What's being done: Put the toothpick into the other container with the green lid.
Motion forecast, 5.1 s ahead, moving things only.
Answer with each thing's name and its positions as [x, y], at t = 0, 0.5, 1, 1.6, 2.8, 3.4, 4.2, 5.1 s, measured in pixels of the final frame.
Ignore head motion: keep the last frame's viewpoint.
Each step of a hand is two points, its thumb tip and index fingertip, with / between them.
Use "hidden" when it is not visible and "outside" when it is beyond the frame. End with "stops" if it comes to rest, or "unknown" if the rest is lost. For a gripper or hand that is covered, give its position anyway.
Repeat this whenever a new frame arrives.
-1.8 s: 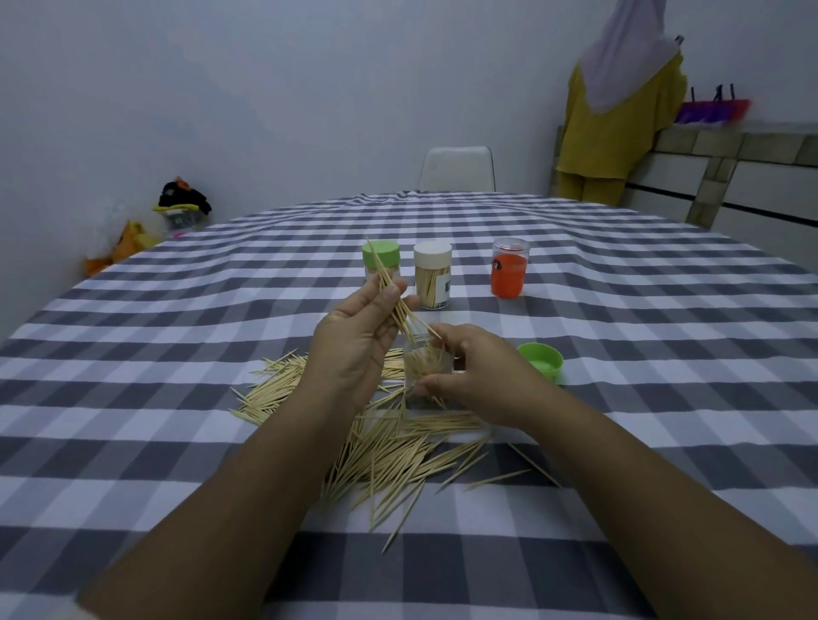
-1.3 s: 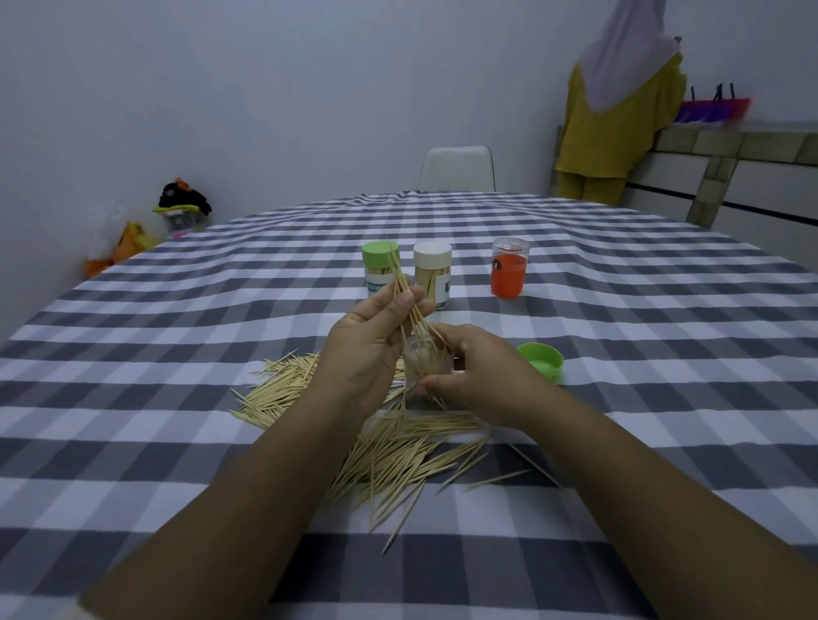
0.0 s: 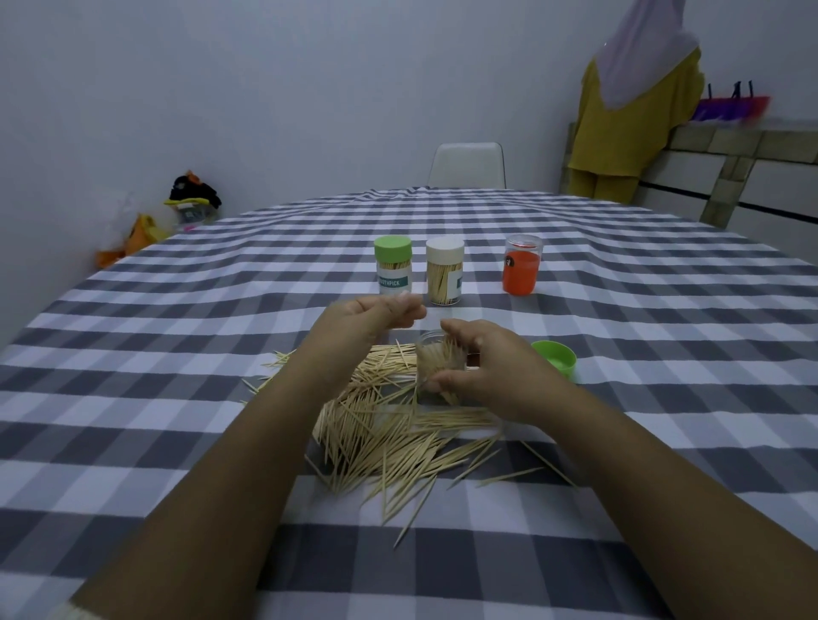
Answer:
left hand: [415, 295]/[428, 302] [393, 367]/[391, 346] [367, 347]/[388, 332] [378, 284]/[376, 259] [401, 355]/[405, 313] [402, 357]/[418, 352] [378, 278]/[382, 261] [401, 294]/[411, 289]

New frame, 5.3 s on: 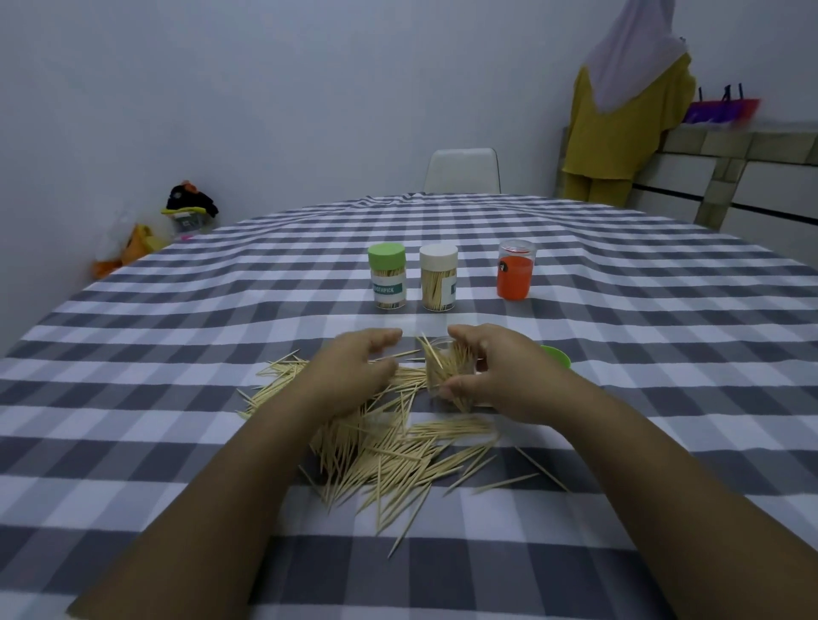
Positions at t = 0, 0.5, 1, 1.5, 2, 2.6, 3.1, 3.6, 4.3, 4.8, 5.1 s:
clear open toothpick container: [450, 373] [450, 374] [448, 375] [442, 376] [438, 376] [438, 374] [438, 375] [433, 378] stops
bunch of toothpicks: hidden hidden hidden [357, 298] [410, 310] hidden hidden hidden hidden hidden hidden
bunch of toothpicks: hidden hidden hidden hidden hidden hidden hidden hidden hidden [361, 327] [373, 304]
left hand: [395, 354]/[402, 322] [397, 368]/[409, 344] [387, 354]/[403, 331] [355, 286]/[360, 270] [405, 295]/[412, 277] [402, 295]/[413, 298] [418, 346]/[425, 332] [350, 370]/[376, 344] [370, 366]/[381, 351] [370, 306]/[380, 296] [370, 290]/[379, 274]
right hand: [436, 385]/[441, 316] [436, 386]/[440, 314] [436, 384]/[439, 316] [427, 384]/[432, 315] [420, 387]/[426, 319] [421, 389]/[428, 315] [423, 387]/[430, 315] [416, 390]/[424, 318] stops

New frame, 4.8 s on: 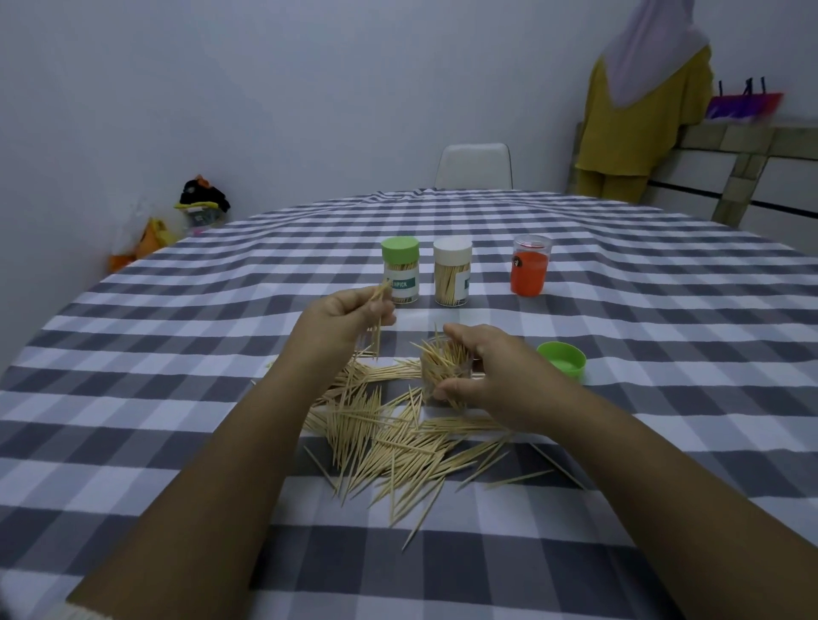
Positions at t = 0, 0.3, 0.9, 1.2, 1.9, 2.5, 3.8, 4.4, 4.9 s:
clear open toothpick container: [445, 372] [446, 372] [444, 371] [444, 371] [445, 370] [445, 371] [466, 373] [451, 372] [449, 373]
bunch of toothpicks: [376, 320] [387, 297] [430, 297] [417, 298] [436, 314] hidden hidden hidden hidden
bunch of toothpicks: hidden hidden hidden hidden hidden hidden hidden [388, 295] [417, 298]
left hand: [384, 299]/[395, 289] [385, 284]/[394, 267] [425, 275]/[432, 257] [415, 283]/[420, 262] [433, 299]/[442, 280] [433, 304]/[447, 293] [390, 357]/[403, 342] [389, 289]/[399, 272] [415, 292]/[425, 272]
right hand: [430, 383]/[436, 311] [429, 383]/[435, 310] [426, 383]/[435, 309] [426, 385]/[437, 311] [424, 388]/[422, 347] [429, 381]/[434, 321] [453, 389]/[450, 318] [435, 386]/[438, 314] [433, 387]/[436, 317]

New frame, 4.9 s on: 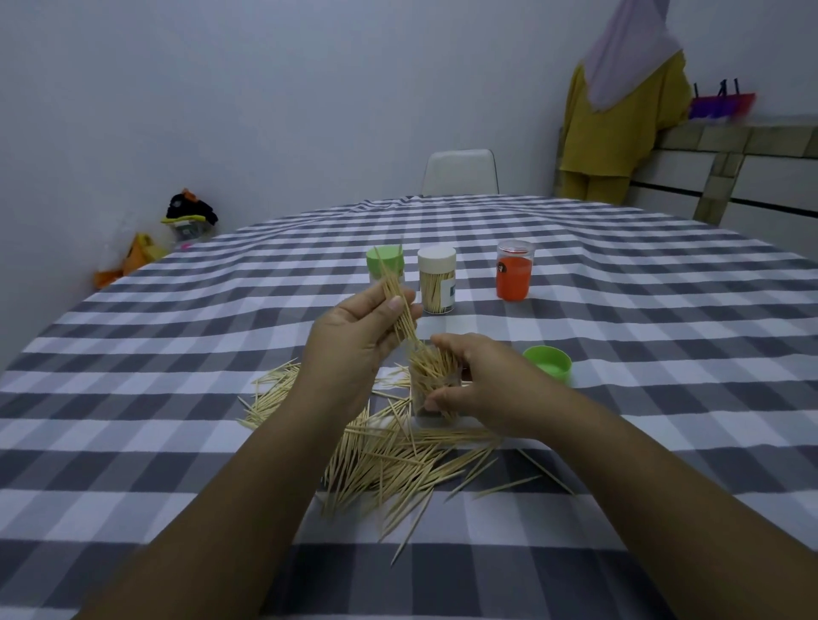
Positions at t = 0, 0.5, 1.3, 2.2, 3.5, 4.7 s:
clear open toothpick container: [436, 382] [435, 382] [434, 383] [433, 382] [423, 383] [420, 387]
bunch of toothpicks: [400, 308] [433, 339] hidden hidden hidden hidden
left hand: [398, 302]/[408, 283] [427, 320]/[433, 295] [437, 332]/[435, 290] [421, 338]/[431, 338] [335, 374]/[342, 356] [405, 307]/[404, 278]
right hand: [419, 397]/[421, 326] [418, 402]/[413, 364] [419, 403]/[410, 358] [421, 409]/[412, 338] [409, 395]/[413, 323] [405, 396]/[397, 342]

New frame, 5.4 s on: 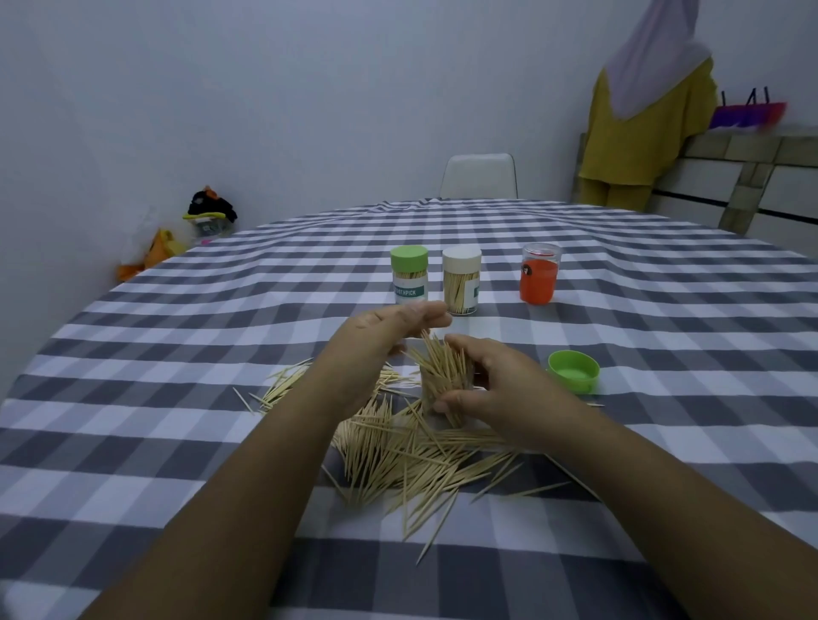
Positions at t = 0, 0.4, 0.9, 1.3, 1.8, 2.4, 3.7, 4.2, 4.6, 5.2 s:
bunch of toothpicks: hidden hidden hidden hidden hidden [397, 340] [455, 330] hidden hidden hidden
left hand: [424, 304]/[451, 309] [461, 322]/[471, 297] [457, 332]/[451, 289] [338, 367]/[380, 332] [366, 381]/[380, 366] [392, 336]/[398, 319] [454, 325]/[468, 316] [446, 315]/[460, 312] [421, 318]/[450, 300] [442, 353]/[456, 343]
right hand: [433, 393]/[434, 324] [433, 393]/[429, 343] [436, 391]/[426, 342] [434, 395]/[441, 323] [435, 395]/[440, 324] [432, 395]/[440, 321] [434, 389]/[434, 335] [435, 388]/[446, 320] [436, 390]/[447, 317] [435, 392]/[437, 329]

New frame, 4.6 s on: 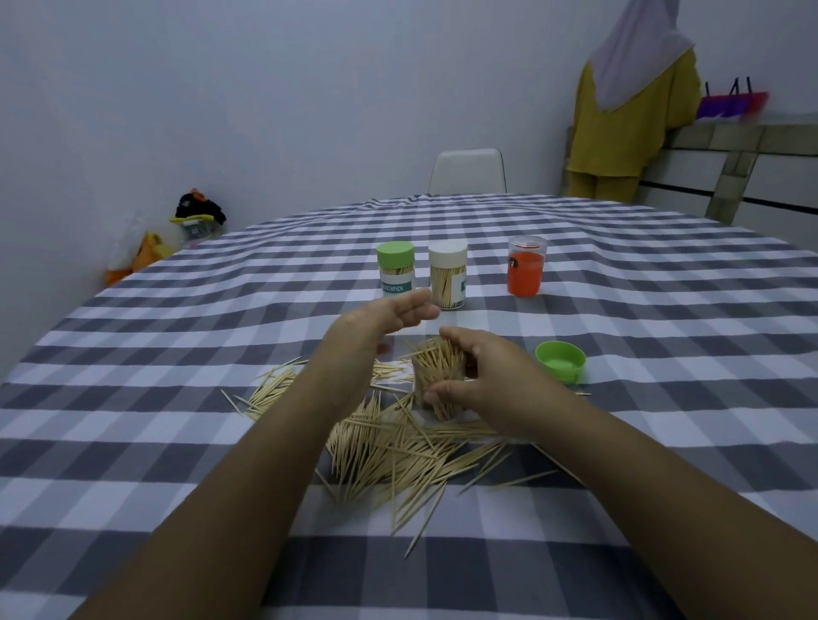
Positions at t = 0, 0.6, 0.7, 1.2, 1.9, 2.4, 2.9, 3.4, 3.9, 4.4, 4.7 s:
clear open toothpick container: [438, 377] [439, 377] [439, 377] [437, 379] [437, 379] [437, 379] [435, 379] [435, 381] [435, 379] [433, 393] [433, 390]
bunch of toothpicks: hidden hidden hidden hidden hidden hidden [364, 310] [427, 329] hidden hidden hidden
left hand: [406, 312]/[435, 294] [428, 347]/[442, 336] [434, 339]/[446, 329] [366, 331]/[384, 310] [369, 360]/[379, 349] [374, 375]/[379, 360] [375, 302]/[383, 297] [421, 304]/[435, 292] [390, 322]/[422, 297] [433, 377]/[442, 339] [436, 380]/[454, 331]
right hand: [423, 384]/[433, 311] [422, 387]/[423, 324] [421, 387]/[420, 327] [419, 383]/[431, 312] [419, 386]/[431, 312] [420, 386]/[431, 312] [418, 386]/[430, 312] [417, 386]/[418, 339] [417, 391]/[431, 313] [406, 340]/[396, 314] [427, 337]/[411, 326]

